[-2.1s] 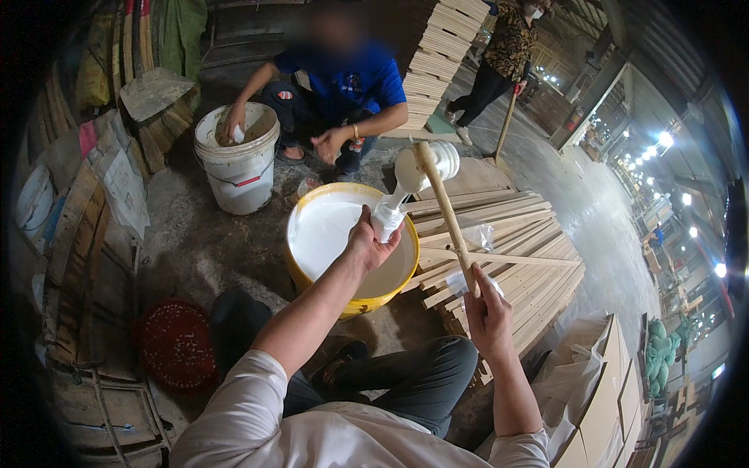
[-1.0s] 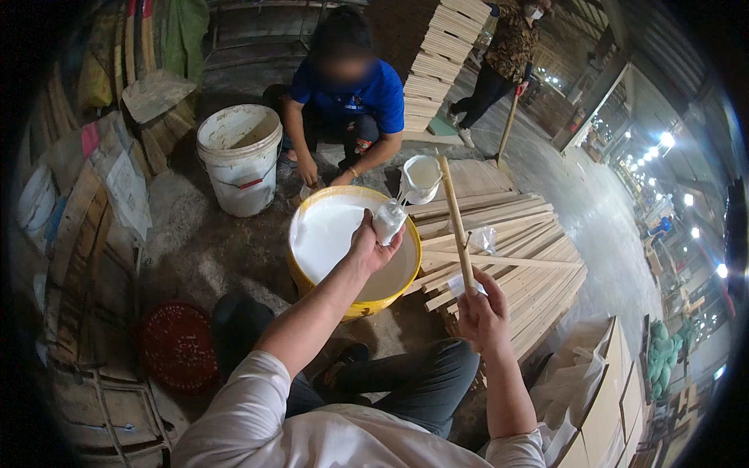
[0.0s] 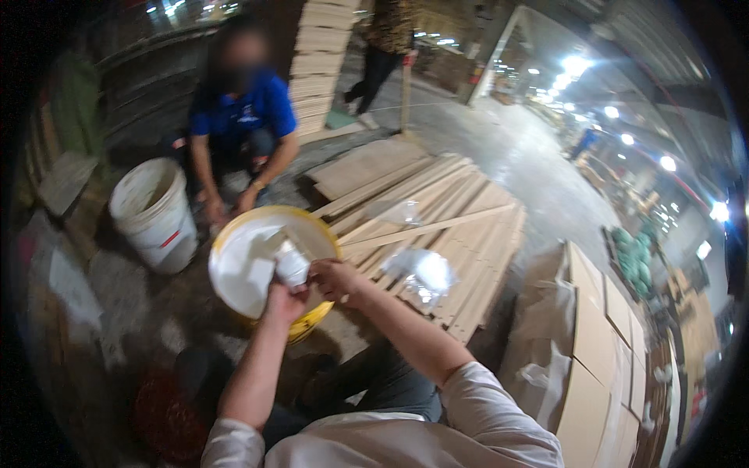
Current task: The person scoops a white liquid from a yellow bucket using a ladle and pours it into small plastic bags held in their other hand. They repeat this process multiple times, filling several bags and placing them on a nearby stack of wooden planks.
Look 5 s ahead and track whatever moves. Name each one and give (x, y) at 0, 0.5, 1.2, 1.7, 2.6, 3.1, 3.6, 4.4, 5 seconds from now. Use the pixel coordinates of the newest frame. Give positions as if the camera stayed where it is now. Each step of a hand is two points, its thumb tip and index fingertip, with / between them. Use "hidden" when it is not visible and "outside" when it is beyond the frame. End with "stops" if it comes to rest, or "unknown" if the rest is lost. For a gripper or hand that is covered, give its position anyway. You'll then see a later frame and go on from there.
ladle with wooden handle: (297, 246) (285, 248) (291, 239) (302, 222) (336, 299) (339, 314) (345, 322) stops
small clear plastic bag: (291, 268) (293, 272) (301, 263) (301, 264) (228, 196) (221, 178) (225, 173) (237, 121) (237, 121)
small clear plastic bag: hidden hidden hidden hidden hidden hidden hidden (414, 227) (308, 235)
left hand: (277, 258)/(297, 259) (274, 257)/(299, 258) (295, 269)/(303, 252) (289, 257)/(304, 250) (214, 191)/(229, 188) (205, 174)/(218, 174) (204, 166)/(215, 164) (336, 238)/(330, 236) (304, 231)/(299, 230)
right hand: (311, 265)/(308, 270) (312, 268)/(310, 277) (322, 255)/(323, 263) (327, 238)/(328, 244) (379, 350)/(371, 330) (393, 362)/(391, 350) (425, 281)/(428, 278) (406, 240)/(413, 246) (315, 235)/(321, 230)

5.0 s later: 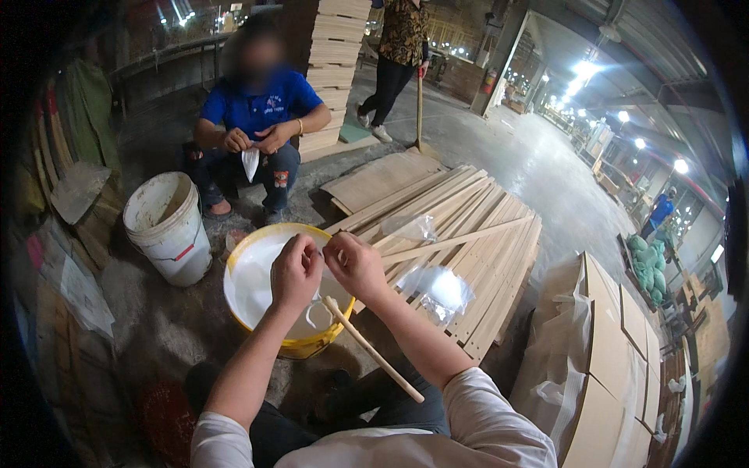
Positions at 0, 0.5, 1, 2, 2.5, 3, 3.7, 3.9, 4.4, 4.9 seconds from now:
small clear plastic bag: (321, 255) (314, 256) (306, 258) (295, 225) (292, 243) (286, 270) (297, 423) (290, 427) (261, 347) (257, 311)
left hand: (317, 251)/(311, 250) (311, 257)/(311, 252) (302, 267)/(302, 263) (282, 234)/(275, 232) (282, 261)/(274, 252) (277, 275)/(278, 265) (245, 386)/(250, 384) (234, 408)/(241, 385) (217, 296)/(257, 288) (229, 295)/(245, 291)
right hand: (328, 254)/(334, 249) (326, 260)/(329, 253) (315, 253)/(315, 244) (298, 236)/(301, 236) (294, 270)/(297, 259) (305, 285)/(298, 271) (316, 390)/(315, 392) (319, 414)/(320, 392) (301, 405)/(260, 370) (279, 359)/(273, 333)

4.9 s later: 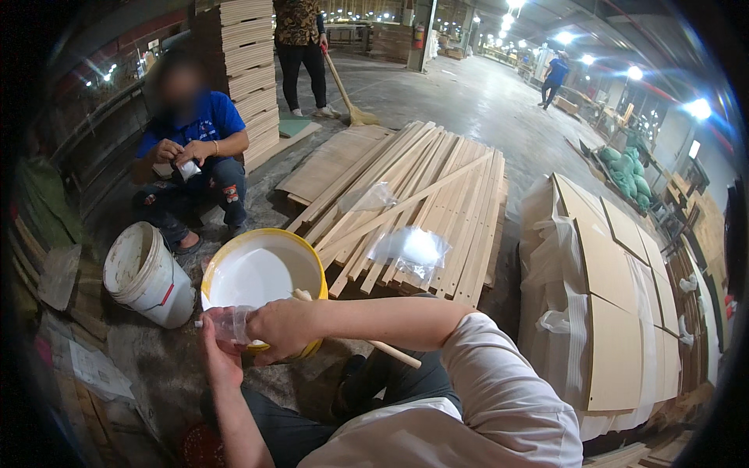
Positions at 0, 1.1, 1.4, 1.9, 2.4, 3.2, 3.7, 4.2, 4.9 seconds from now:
ladle with wooden handle: (377, 345) (300, 300) (265, 302) (239, 335) (244, 324) (219, 311) (234, 341) (213, 337) (202, 330)
small clear plastic bag: (229, 324) (183, 301) (167, 315) (160, 320) (155, 327) (153, 330) stops
left hand: (201, 318)/(217, 310) (166, 302)/(178, 296) (152, 321)/(161, 311) (145, 329)/(154, 315) (146, 332)/(151, 324) (145, 334)/(150, 324) (142, 337)/(147, 326) stops
right hand: (260, 363)/(250, 340) (360, 322)/(350, 306) (326, 311)/(309, 294) (295, 333)/(282, 323) (309, 333)/(301, 328) (288, 330)/(278, 322) (297, 371)/(287, 357) (283, 360)/(274, 350) (252, 344)/(244, 335)

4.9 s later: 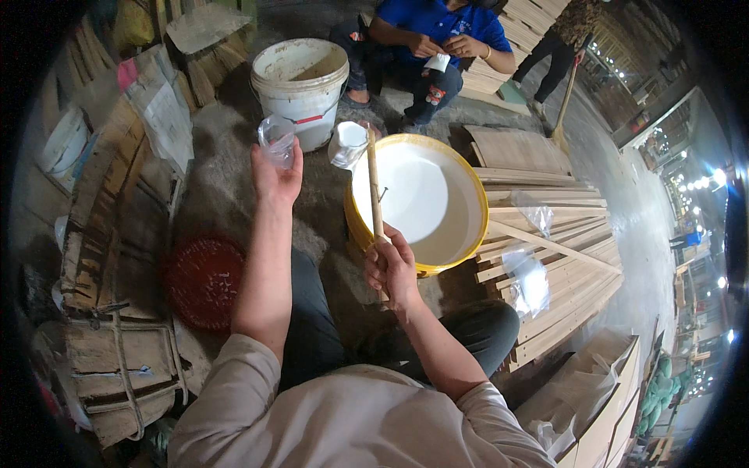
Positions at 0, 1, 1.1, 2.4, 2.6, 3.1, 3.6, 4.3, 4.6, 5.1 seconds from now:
ladle with wooden handle: (376, 197) (500, 164) (501, 164) (504, 159) (502, 160) (502, 160) (497, 164) (519, 168) (524, 167) (495, 209)
small clear plastic bag: (277, 140) (436, 162) (438, 163) (439, 166) (438, 165) (440, 165) (441, 166) (444, 165) (449, 166) (426, 150)
left hand: (259, 141)/(275, 131) (414, 151)/(434, 156) (416, 150)/(436, 156) (416, 155)/(438, 157) (416, 154)/(436, 155) (419, 157)/(439, 155) (419, 157)/(441, 155) (423, 157)/(442, 157) (426, 160)/(448, 159) (406, 143)/(426, 140)
right hand: (383, 242)/(380, 227) (501, 255)/(509, 230) (503, 257)/(513, 231) (521, 259)/(531, 230) (520, 259)/(530, 231) (522, 263)/(531, 234) (522, 266)/(529, 237) (521, 263)/(530, 238) (525, 265)/(533, 237) (503, 272)/(501, 254)

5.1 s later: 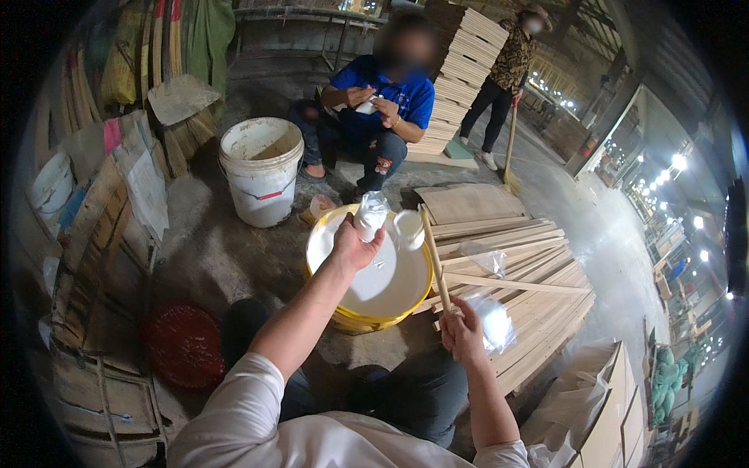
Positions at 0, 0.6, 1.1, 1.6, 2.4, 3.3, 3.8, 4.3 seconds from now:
ladle with wooden handle: (435, 260) (410, 329) (418, 338) stops
small clear plastic bag: (371, 216) (446, 170) (459, 178) (417, 160) (442, 158) (433, 171) (427, 185) (431, 191)
small clear plastic bag: hidden hidden hidden (471, 302) (487, 304) (471, 295) (465, 288) (466, 289)
left hand: (353, 212)/(370, 208) (342, 158)/(352, 158) (354, 148)/(364, 145) (330, 140)/(340, 137) (334, 153)/(345, 151) (341, 166)/(353, 165) (335, 169)/(347, 167) (342, 170)/(354, 169)
right hand: (450, 313)/(448, 299) (438, 389)/(438, 375) (502, 333)/(508, 333) (445, 313)/(463, 296) (476, 297)/(476, 300) (469, 288)/(470, 299) (462, 283)/(461, 289) (462, 286)/(461, 289)

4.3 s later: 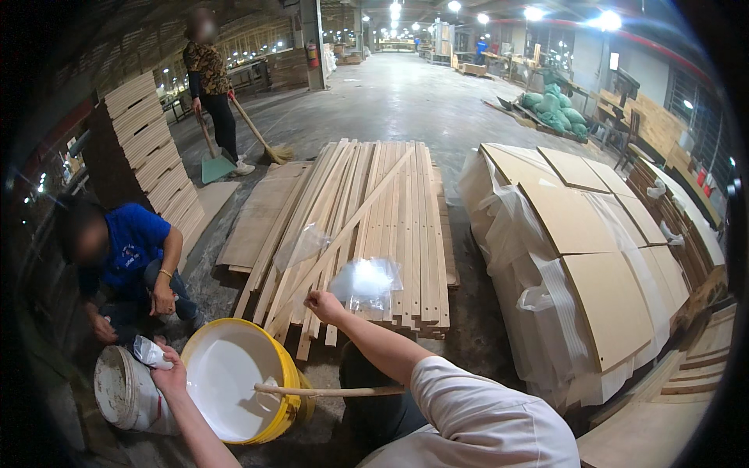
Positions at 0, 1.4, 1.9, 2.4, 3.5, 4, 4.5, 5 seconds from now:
small clear plastic bag: (151, 352) (157, 350) (158, 345) (124, 278) stops
small clear plastic bag: (310, 297) (311, 297) (310, 297) (308, 295) (210, 360) (189, 339) (182, 361) (191, 387)
left hand: (150, 350)/(153, 339) (150, 352)/(151, 341) (149, 348)/(153, 338) (142, 342)/(150, 331) (206, 360)/(207, 358) (193, 360)/(181, 362) (175, 363)/(170, 363) (195, 390)/(189, 392)
right hand: (304, 302)/(308, 301) (306, 301)/(312, 300) (305, 302)/(310, 302) (300, 298)/(304, 301) (214, 371)/(217, 359) (206, 361)/(207, 355) (192, 357)/(193, 357) (199, 389)/(201, 381)

